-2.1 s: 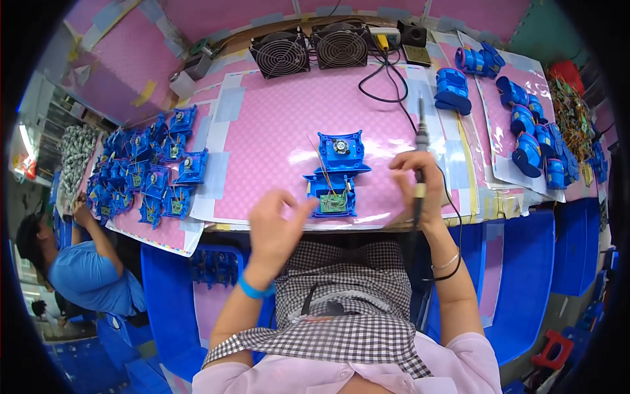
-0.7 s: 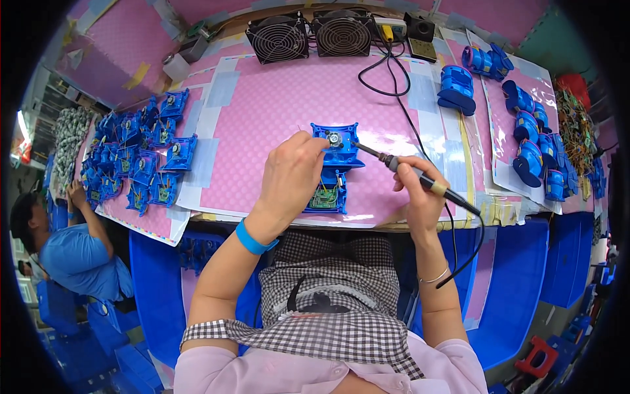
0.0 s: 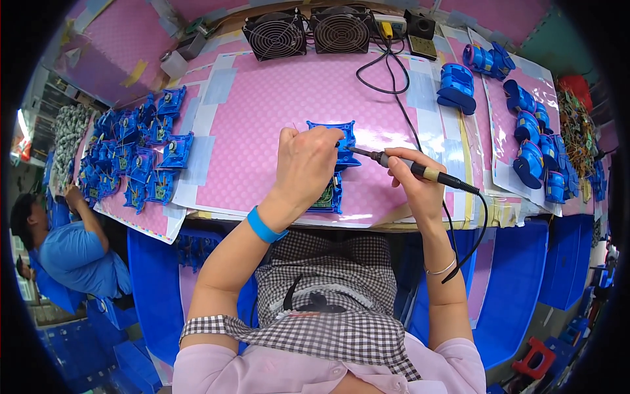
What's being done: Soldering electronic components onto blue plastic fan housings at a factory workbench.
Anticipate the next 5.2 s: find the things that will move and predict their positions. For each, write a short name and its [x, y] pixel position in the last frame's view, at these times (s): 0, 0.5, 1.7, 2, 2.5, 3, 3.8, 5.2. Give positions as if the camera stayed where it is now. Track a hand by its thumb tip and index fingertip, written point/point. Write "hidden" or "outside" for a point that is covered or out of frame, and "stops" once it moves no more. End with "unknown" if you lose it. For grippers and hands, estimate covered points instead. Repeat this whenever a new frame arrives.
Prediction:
left hand: [332, 148]/[338, 140] [313, 134]/[317, 129] [329, 155]/[331, 150] [331, 154]/[331, 149] [331, 155]/[331, 148] [330, 154]/[331, 148] [302, 147]/[294, 145] [317, 155]/[319, 149]

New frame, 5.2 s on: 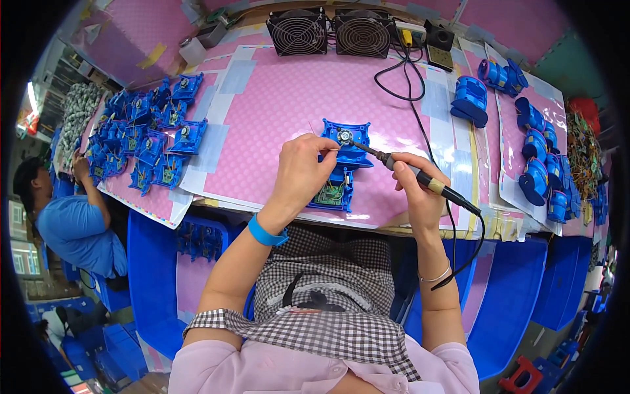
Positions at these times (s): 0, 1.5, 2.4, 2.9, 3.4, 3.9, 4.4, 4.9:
soldering iron: hidden [367, 175] [494, 121] [470, 104] [381, 161] [358, 174] [429, 152] [409, 184]
blue housing half with speaker: [346, 142] [340, 140] [223, 74] stops
blue housing half with circuit board: [333, 193] [319, 189] [215, 102] stops
blue housing half with speaker: [470, 109] hidden [473, 103] [451, 97] [356, 162] [335, 156] [384, 130] [351, 145]
blue housing half with circuit board: [471, 92] [471, 92] [473, 90] [449, 83] [341, 151] [317, 168] [316, 181] [336, 198]
left hand: [331, 153]/[333, 147] [278, 140]/[283, 138] [200, 124]/[210, 116] [296, 127]/[306, 136] [325, 151]/[326, 148] [303, 173]/[300, 176] [298, 171]/[286, 164] [311, 191]/[295, 195]

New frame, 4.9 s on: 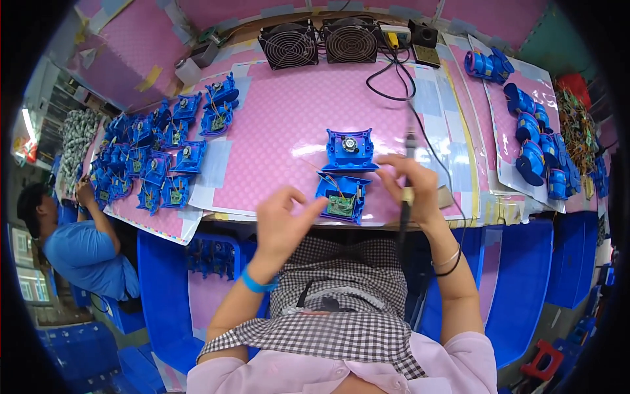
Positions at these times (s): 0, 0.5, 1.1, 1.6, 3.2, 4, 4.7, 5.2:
soldering iron: [408, 179] [412, 186] [408, 180] [430, 171] [425, 172] [429, 174] [432, 176] [435, 172]
left hand: [316, 196]/[302, 202] [322, 159]/[327, 149] [329, 155]/[331, 149] [341, 155]/[340, 150] [347, 162]/[348, 157] stops
right hand: [386, 174]/[395, 173] [402, 184]/[398, 172] [396, 176]/[392, 166] [414, 165]/[410, 157] [409, 166]/[404, 160] unknown

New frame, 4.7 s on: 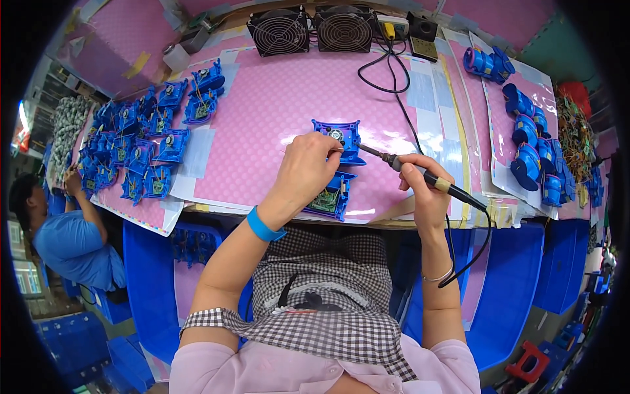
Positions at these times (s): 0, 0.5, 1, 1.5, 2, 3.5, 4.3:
soldering iron: [422, 174] [427, 170] [422, 171] [403, 173] [404, 173] [238, 174] [472, 64]
blue housing half with speaker: [339, 140] [339, 140] [339, 140] [339, 140] [339, 140] [219, 134] [196, 147]
blue housing half with circuit board: [329, 197] [329, 197] [329, 197] [329, 197] [329, 197] [214, 179] [178, 189]
left hand: [337, 154]/[337, 147] [335, 153]/[337, 149] [293, 156]/[287, 159] [325, 146]/[322, 142] [327, 150]/[324, 144] [225, 216]/[210, 203] [214, 195]/[239, 205]
right hand: [403, 166]/[399, 158] [414, 161]/[409, 152] [411, 163]/[406, 155] [388, 166]/[384, 157] [389, 164]/[385, 155] [221, 203]/[231, 168] [468, 64]/[476, 57]

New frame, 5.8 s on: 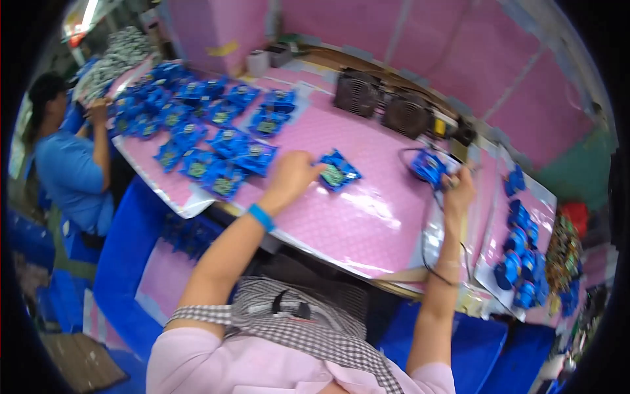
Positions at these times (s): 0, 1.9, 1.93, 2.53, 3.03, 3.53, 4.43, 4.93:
soldering iron: [457, 178] [405, 253] [403, 251] [397, 244] [406, 248] [409, 241] stops
blue housing half with speaker: [428, 167] [369, 201] stops
blue housing half with circuit board: [337, 172] [345, 237] stops
left hand: [324, 170]/[310, 168] [331, 197]/[340, 188] [333, 198]/[341, 189] [342, 199]/[346, 195] [347, 202]/[350, 198] [359, 200]/[361, 199] [349, 195]/[340, 187] [351, 200]/[351, 195]
right hand: [448, 175]/[455, 179] [394, 244]/[395, 235] [394, 243]/[394, 234] [387, 236]/[388, 226] [395, 237]/[396, 227] [400, 232]/[400, 224] stops

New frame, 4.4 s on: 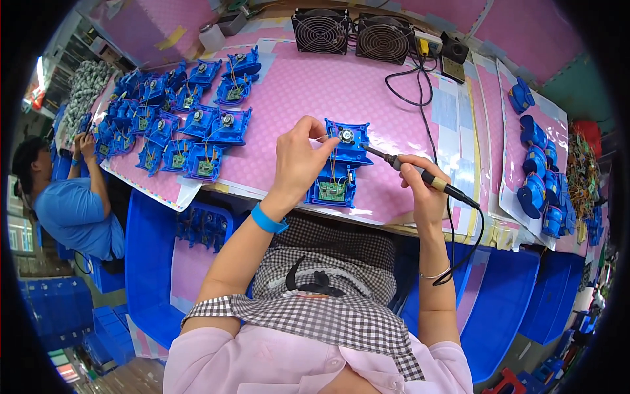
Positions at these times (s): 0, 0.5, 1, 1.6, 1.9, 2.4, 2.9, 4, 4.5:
soldering iron: [418, 173] [416, 175] [414, 175] [417, 176] [416, 176] [420, 179] [425, 178] [404, 174] [403, 175]
left hand: [334, 139]/[321, 134] [335, 144]/[334, 139] [345, 151]/[344, 149] [344, 150]/[344, 148] [344, 149]/[344, 147] [344, 150]/[344, 147] [345, 150]/[343, 149] [340, 147]/[334, 142] [340, 147]/[335, 142]
right hand: [405, 166]/[401, 157] [401, 167]/[399, 159] [400, 168]/[398, 159] [401, 168]/[399, 158] [401, 168]/[399, 159] [405, 172]/[404, 162] [414, 170]/[412, 160] [389, 165]/[388, 156] [389, 167]/[386, 157]

